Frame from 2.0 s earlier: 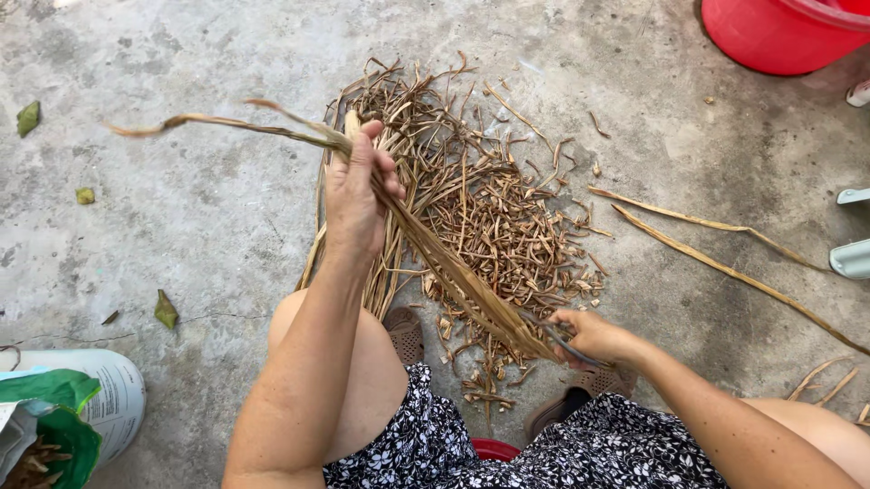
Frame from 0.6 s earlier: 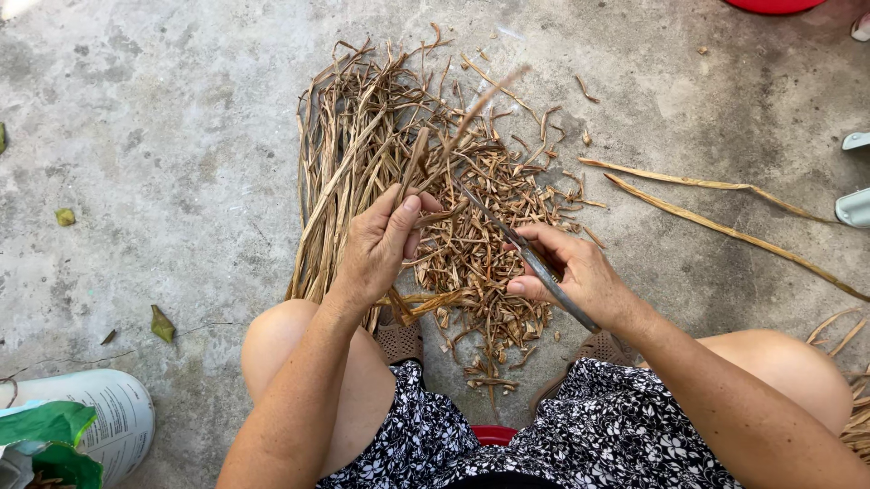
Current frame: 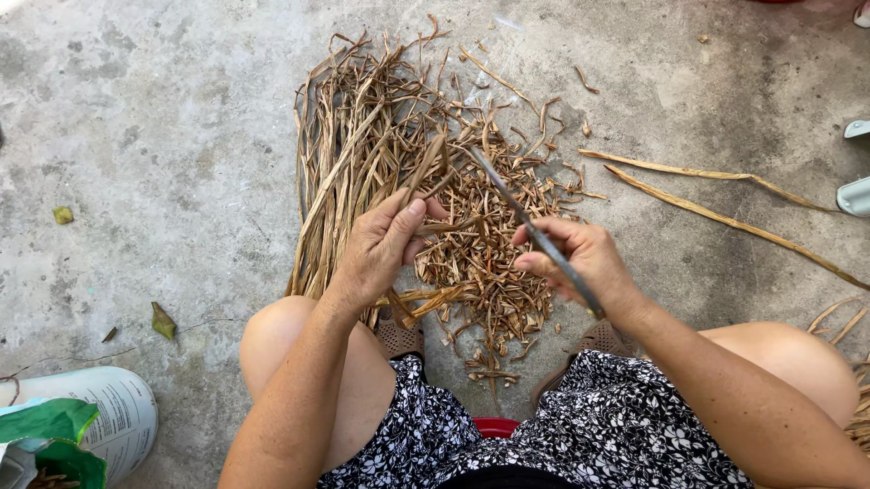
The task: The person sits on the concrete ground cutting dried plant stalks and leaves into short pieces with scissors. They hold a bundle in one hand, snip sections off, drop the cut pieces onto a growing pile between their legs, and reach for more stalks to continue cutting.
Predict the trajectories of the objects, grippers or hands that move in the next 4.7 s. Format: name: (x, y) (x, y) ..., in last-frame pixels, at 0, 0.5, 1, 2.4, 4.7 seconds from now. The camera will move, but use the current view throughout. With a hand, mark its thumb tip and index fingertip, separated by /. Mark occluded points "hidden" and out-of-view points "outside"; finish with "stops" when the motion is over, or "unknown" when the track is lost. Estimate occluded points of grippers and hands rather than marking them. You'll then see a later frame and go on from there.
large metal scissors: (538, 238) (521, 213) (577, 214) (522, 194) outside
small bunch of dried stalks: (397, 251) (408, 256) (363, 240) (351, 248) (706, 251)
left hand: (420, 205)/(441, 217) (438, 225)/(456, 236) (385, 192)/(408, 187) (360, 186)/(369, 155) (614, 236)/(624, 232)
right hand: (516, 265)/(515, 246) (502, 253)/(529, 195) (538, 225)/(557, 216) (489, 219)/(496, 201) outside

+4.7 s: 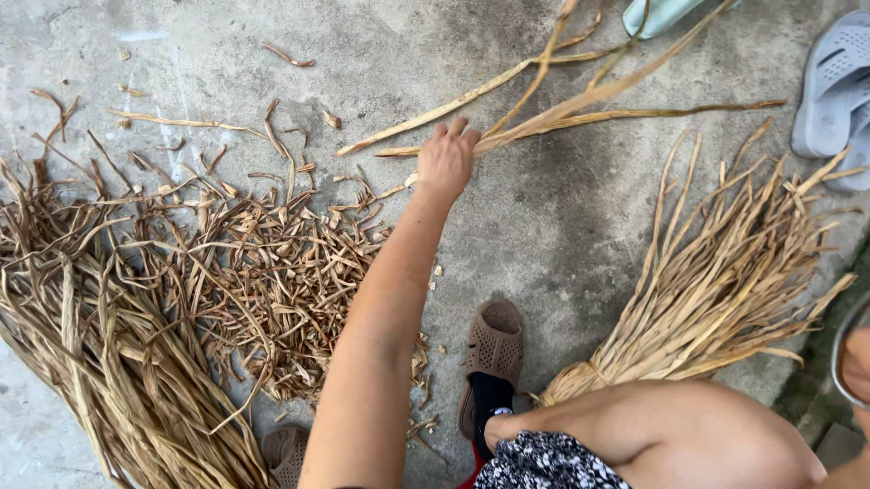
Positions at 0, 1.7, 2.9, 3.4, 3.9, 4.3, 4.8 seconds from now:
large metal scissors: (851, 350) (847, 257) (681, 125) (549, 108) (524, 49) (487, 10) (383, 44)
small bunch of dried stalks: (551, 115) hidden (419, 197) stops
thick bunch of dried stalks: hidden hidden hidden hidden hidden (188, 351) outside
right hand: (862, 360)/outside outside/(855, 228) (700, 111)/(676, 80) (516, 37)/(510, 24) (494, 40)/(493, 16) (465, 48)/(460, 15) (351, 90)/(351, 47)

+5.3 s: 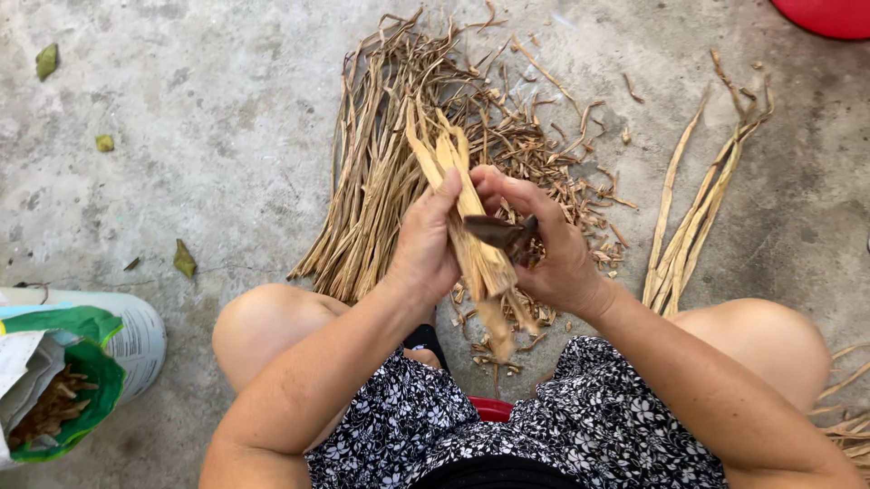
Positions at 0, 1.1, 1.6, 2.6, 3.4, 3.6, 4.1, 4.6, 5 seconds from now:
large metal scissors: (506, 234) (635, 174) (661, 136) (668, 151) (664, 152) (643, 151) (649, 166) (650, 164) (578, 185)
thick bunch of dried stalks: (459, 204) (617, 123) (548, 190) (528, 198) (524, 191) (543, 184) (530, 199) (527, 200) (497, 179)
left hand: (450, 171)/(480, 172) (550, 191)/(540, 92) (563, 207)/(571, 181) (548, 214)/(557, 203) (553, 206)/(547, 185) (558, 206)/(543, 186) (558, 225)/(558, 194) (558, 212)/(563, 203) (525, 168)/(530, 156)
right hand: (483, 264)/(509, 181) (576, 153)/(594, 123) (593, 170)/(613, 137) (604, 173)/(625, 138) (587, 184)/(627, 153) (572, 193)/(614, 148) (573, 201)/(610, 154) (571, 192)/(613, 148) (532, 235)/(579, 147)

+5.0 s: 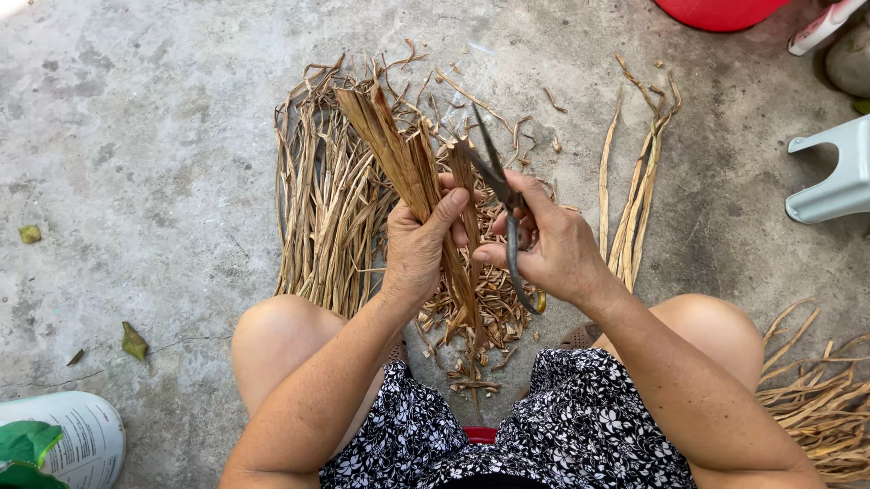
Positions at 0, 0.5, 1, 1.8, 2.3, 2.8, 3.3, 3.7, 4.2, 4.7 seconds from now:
large metal scissors: (508, 204) (492, 212) (488, 213) (489, 211) (516, 194) (526, 180) (498, 187) (554, 156) (496, 209) (491, 216)
thick bunch of dried stalks: (432, 211) (430, 212) (431, 214) (434, 215) (445, 224) (459, 226) (477, 235) (460, 234) (434, 225) (438, 229)
left hand: (456, 196)/(459, 183) (456, 200)/(458, 190) (452, 199)/(453, 191) (461, 209)/(461, 201) (469, 216)/(478, 197) (481, 225)/(498, 219) (500, 241)/(506, 227) (491, 234)/(496, 221) (458, 213)/(461, 205) (463, 214)/(465, 210)
right hand: (476, 258)/(502, 168) (469, 267)/(490, 170) (466, 258)/(483, 198) (464, 251)/(481, 204) (476, 226)/(490, 191) (494, 211)/(515, 170) (477, 219)/(501, 174) (507, 195)/(528, 157) (468, 248)/(490, 187) (465, 250)/(475, 206)

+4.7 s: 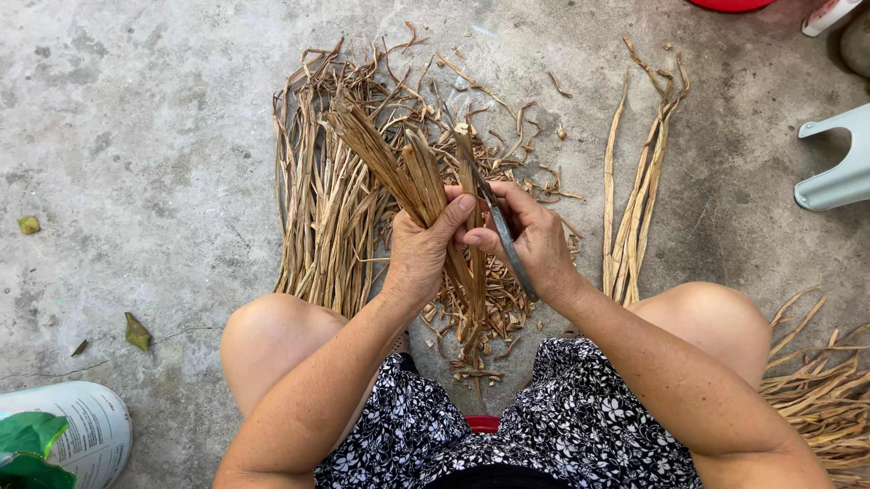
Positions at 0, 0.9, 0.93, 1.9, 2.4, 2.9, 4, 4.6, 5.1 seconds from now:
large metal scissors: (492, 204) (542, 179) (539, 182) (507, 186) (485, 205) (484, 209) (528, 174) (541, 165) (540, 164)
thick bunch of dried stalks: (438, 217) (463, 227) (461, 227) (445, 221) (424, 209) (422, 211) (476, 233) (477, 239) (447, 237)
left hand: (463, 202)/(465, 198) (482, 216)/(490, 208) (486, 217)/(491, 207) (476, 209)/(479, 199) (456, 195)/(457, 193) (456, 199)/(454, 198) (512, 238)/(499, 198) (506, 236)/(504, 210) (455, 194)/(462, 202)
right hand: (465, 238)/(476, 194) (497, 211)/(514, 176) (494, 217)/(511, 180) (478, 221)/(487, 183) (461, 243)/(477, 193) (457, 246)/(476, 194) (490, 203)/(508, 164) (493, 209)/(520, 159) (497, 199)/(515, 164)

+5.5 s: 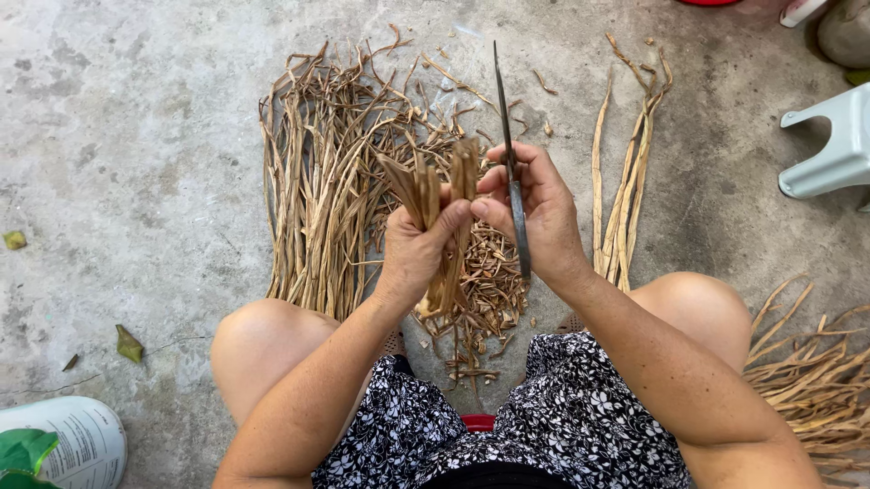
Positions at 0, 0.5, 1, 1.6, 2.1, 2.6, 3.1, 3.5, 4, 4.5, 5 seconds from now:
large metal scissors: (513, 170) (479, 200) (479, 207) (461, 207) (587, 183) (487, 324) (517, 311) (596, 213) (500, 238) (495, 256) (527, 261)
thick bunch of dried stalks: (442, 224) (427, 221) (424, 220) (406, 192) (569, 173) (398, 262) (398, 272) (360, 265) (407, 252) (417, 268) (406, 260)
left hand: (464, 210)/(466, 199) (446, 198)/(445, 189) (442, 197)/(443, 192) (429, 180)/(438, 167) (439, 200)/(498, 219) (338, 172)/(356, 157) (330, 179)/(356, 174) (346, 190)/(376, 187) (425, 238)/(439, 251) (441, 257)/(464, 266) (430, 252)/(452, 237)
right hand: (474, 209)/(490, 159) (456, 244)/(476, 186) (458, 242)/(463, 208) (435, 266)/(449, 214) (508, 206)/(532, 161) (478, 349)/(463, 331) (524, 332)/(495, 316) (568, 240)/(570, 188) (505, 291)/(498, 219) (506, 306)/(498, 243) (514, 287)/(507, 251)

